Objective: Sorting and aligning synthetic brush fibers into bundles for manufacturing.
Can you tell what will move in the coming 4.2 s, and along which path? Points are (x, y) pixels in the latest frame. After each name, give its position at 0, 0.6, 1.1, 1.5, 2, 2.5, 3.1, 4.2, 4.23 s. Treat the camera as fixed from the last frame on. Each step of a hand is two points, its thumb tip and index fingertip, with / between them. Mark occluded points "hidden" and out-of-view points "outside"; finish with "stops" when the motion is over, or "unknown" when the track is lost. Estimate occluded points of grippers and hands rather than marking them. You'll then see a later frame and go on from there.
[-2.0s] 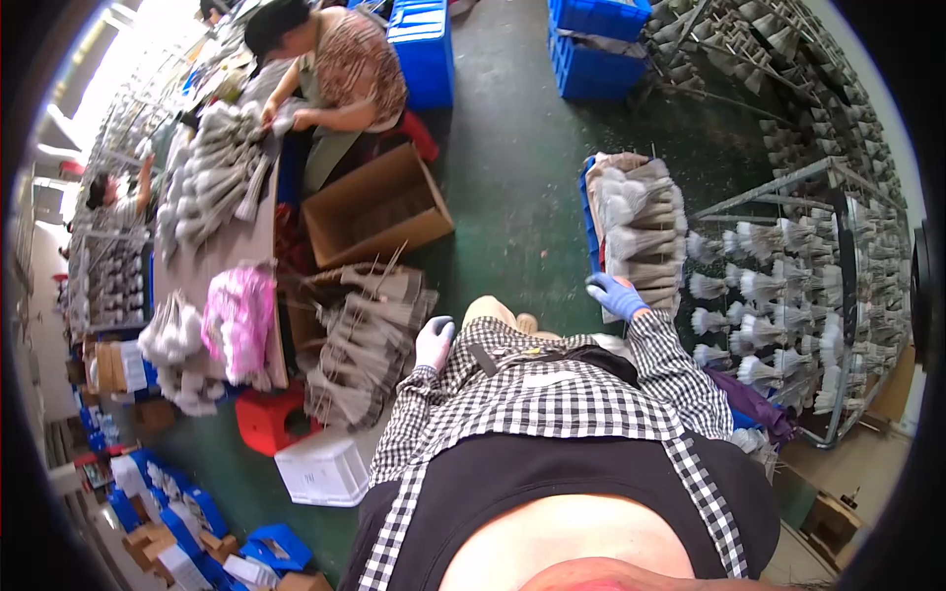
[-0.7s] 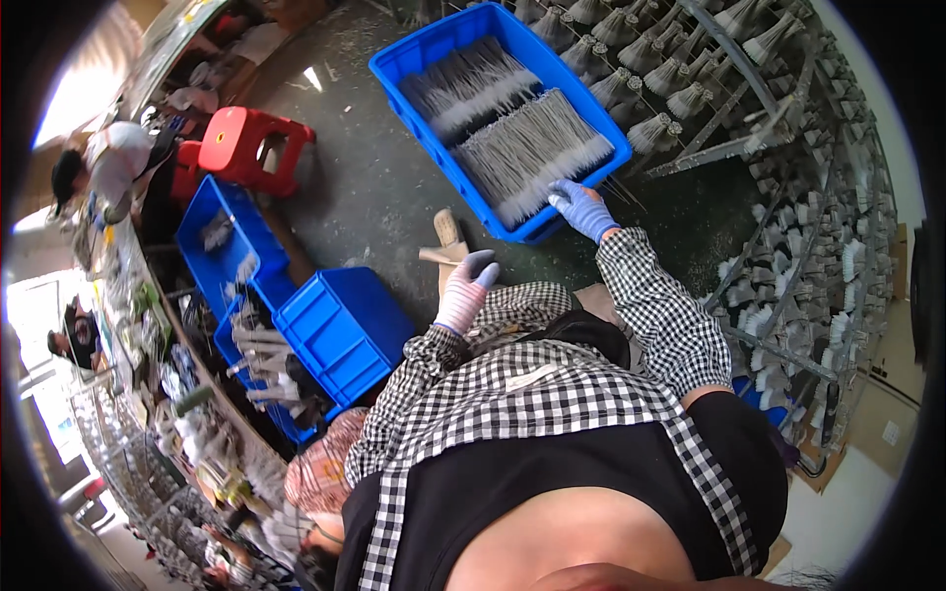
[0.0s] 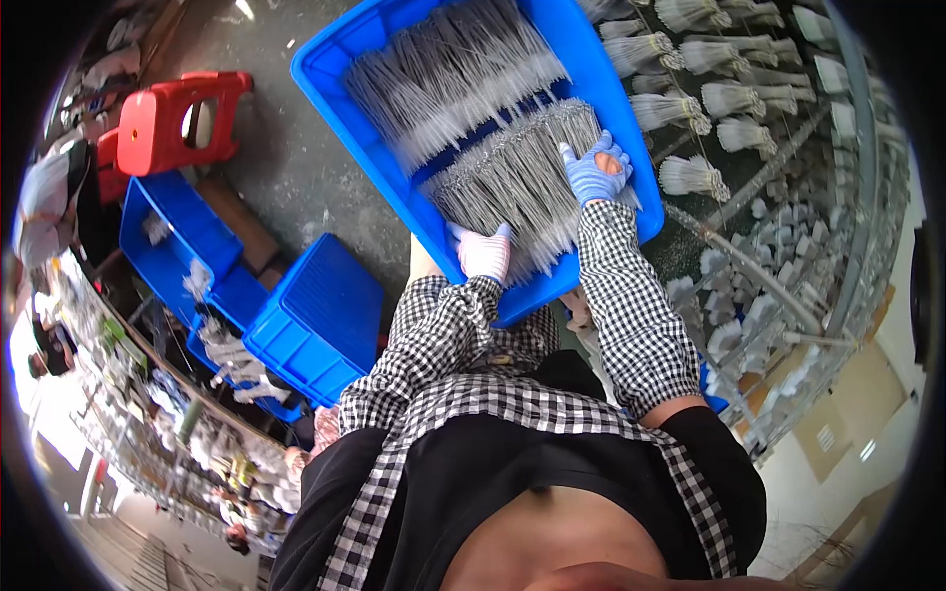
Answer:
bundle of wire-handled brushes: (520, 185) (529, 189) (535, 193) (538, 193) (535, 198) (538, 196) (540, 203) stops
left hand: (507, 228)/(441, 225) (511, 220)/(461, 219) (538, 217)/(490, 210) (530, 212)/(485, 211) (522, 210)/(496, 198) (531, 207)/(499, 190) (541, 217)/(519, 191) (542, 246)/(521, 187) (542, 243)/(520, 185)
right hand: (566, 147)/(613, 133) (560, 163)/(590, 136) (554, 175)/(581, 148) (560, 168)/(585, 132) (546, 172)/(582, 138) (544, 176)/(578, 139) (547, 200)/(562, 159) (572, 236)/(550, 157) (570, 234)/(550, 156)

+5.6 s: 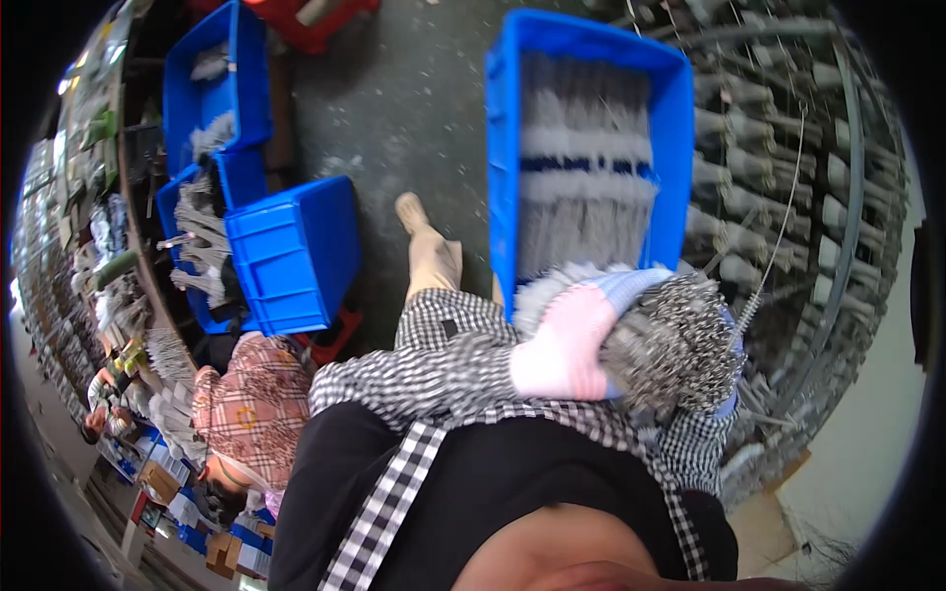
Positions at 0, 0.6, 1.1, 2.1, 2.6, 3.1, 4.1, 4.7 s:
bundle of wire-handled brushes: (650, 337) (646, 66) hidden hidden hidden hidden hidden hidden
left hand: (649, 364)/(673, 271) (512, 110)/outside unknown
right hand: (672, 356)/(700, 310) (584, 66)/(565, 14) unknown

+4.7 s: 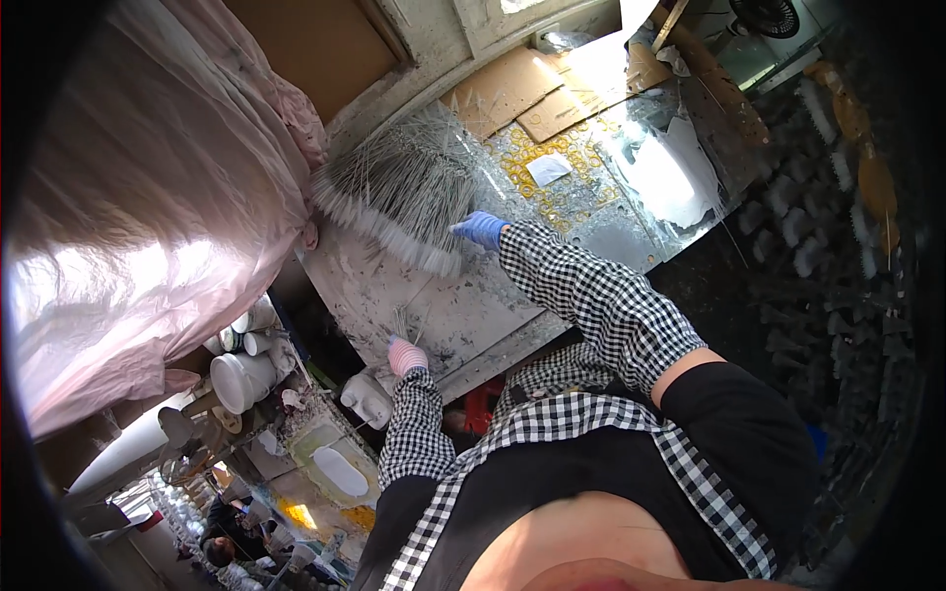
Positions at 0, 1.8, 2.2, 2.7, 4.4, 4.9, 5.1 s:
gray sliding window panel: (639, 15) outside outside outside hidden hidden hidden
left hand: (406, 349)/(396, 343) (486, 251)/(464, 213) (512, 279)/(502, 248) (638, 296)/(651, 278) (832, 423)/(831, 422) (842, 459)/(847, 453) (847, 444)/(853, 437)
right hand: (443, 234)/(457, 233) outside (636, 217)/(634, 199) (772, 350)/(775, 338) unknown

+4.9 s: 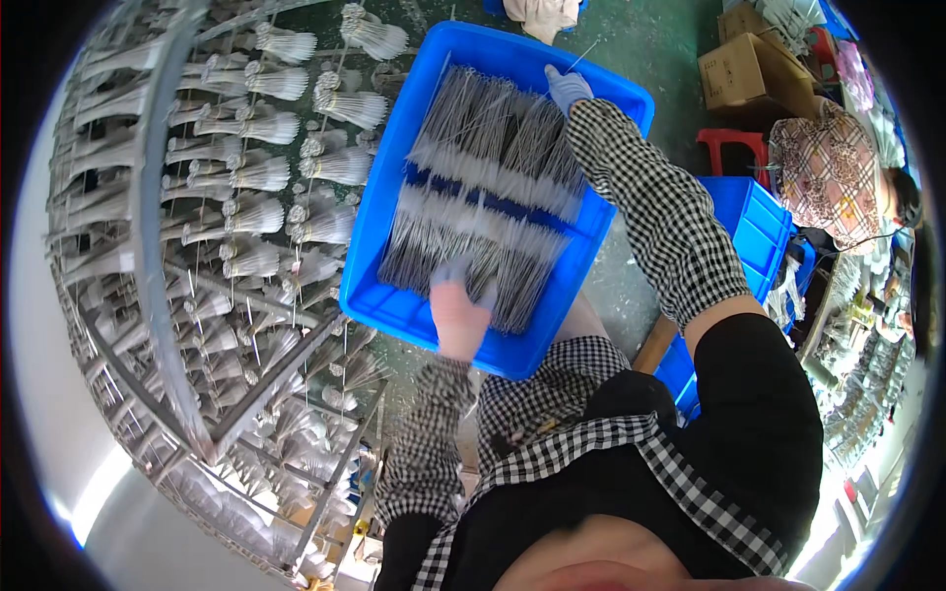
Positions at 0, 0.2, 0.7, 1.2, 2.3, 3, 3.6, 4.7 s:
bundle of wire-handled brushes: (500, 140) (500, 140) (500, 140) (496, 155) (491, 161) (492, 163) (493, 167) (502, 168)
left hand: (491, 282)/(470, 255) (445, 189)/(418, 162) (469, 162)/(466, 156) (427, 134)/(430, 128) (448, 156)/(419, 122) (461, 147)/(416, 135) (463, 154)/(426, 143) (483, 137)/(420, 124)
right hand: (545, 69)/(569, 78) (525, 68)/(533, 76) (536, 172)/(522, 194) (542, 174)/(538, 175) (543, 154)/(578, 169) (526, 167)/(570, 175) stops

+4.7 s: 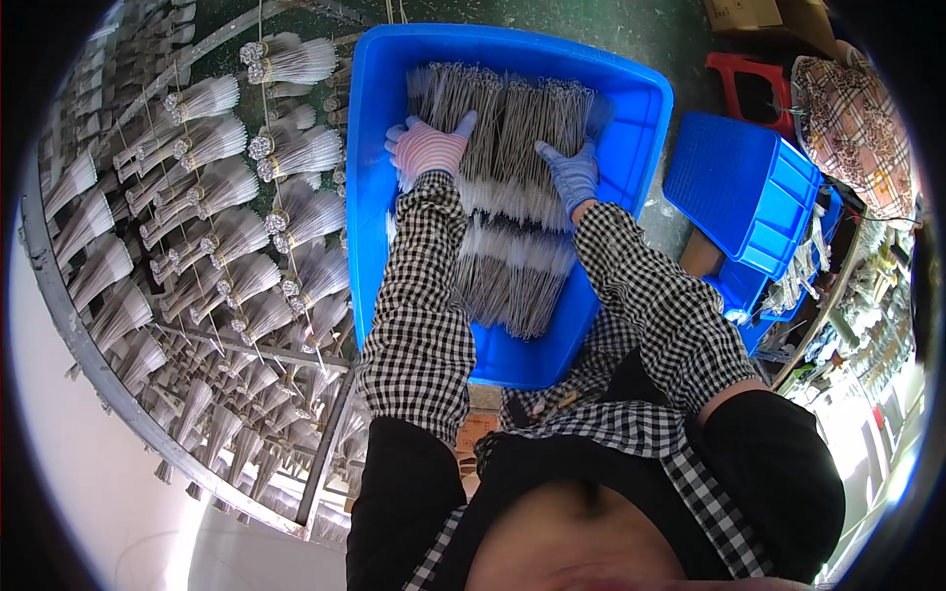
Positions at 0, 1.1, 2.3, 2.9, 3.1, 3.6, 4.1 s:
bundle of wire-handled brushes: (503, 145) (502, 152) (476, 167) (470, 167) (490, 211) (513, 458) (470, 529)
left hand: (473, 119)/(396, 117) (494, 146)/(430, 117) (461, 182)/(463, 142) (459, 217)/(452, 144) (452, 203)/(470, 168) (489, 423)/(467, 404) (506, 513)/(457, 487)

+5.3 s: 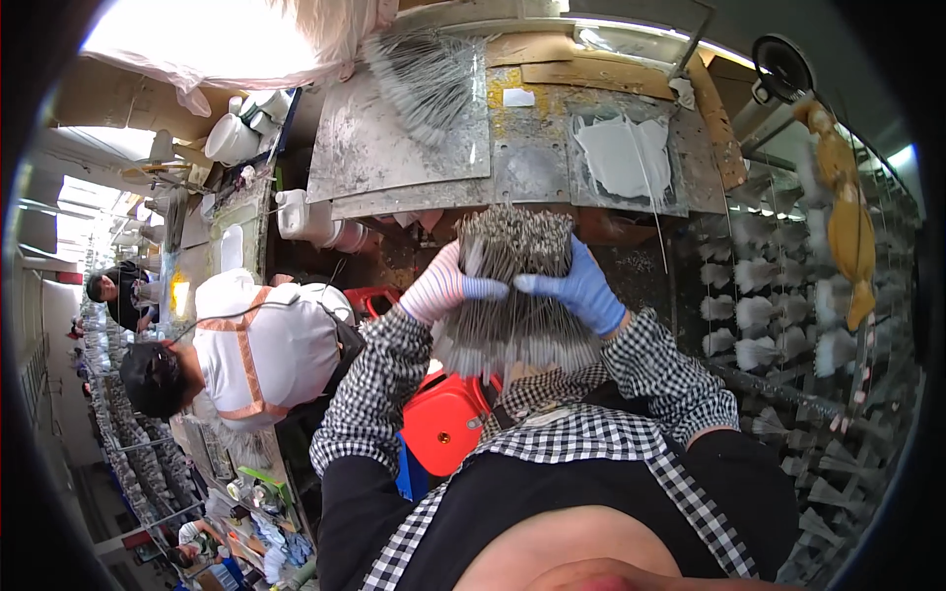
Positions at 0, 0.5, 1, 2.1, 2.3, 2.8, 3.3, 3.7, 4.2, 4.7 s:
bundle of wire-handled brushes: (514, 288) (437, 114) (417, 98) (435, 109) stops
red plastic stool: (448, 421) hidden hidden (471, 402) (453, 406) (470, 407) (562, 341) (575, 307) (589, 262) hidden
left hand: (507, 296)/(512, 243) (456, 105)/(459, 85) (427, 114)/(444, 77) (521, 176)/(522, 168) (514, 169)/(515, 163) (523, 184)/(529, 180) (525, 203)/(531, 194) (533, 195)/(536, 185) stops
right hand: (522, 283)/(530, 229) (468, 119)/(479, 123) (434, 121)/(466, 152) (509, 359)/(510, 363) (477, 398)/(481, 406) (492, 383)/(498, 392) (546, 285)/(553, 290) (570, 253)/(574, 255) (588, 250)/(589, 257) (567, 261)/(568, 265)

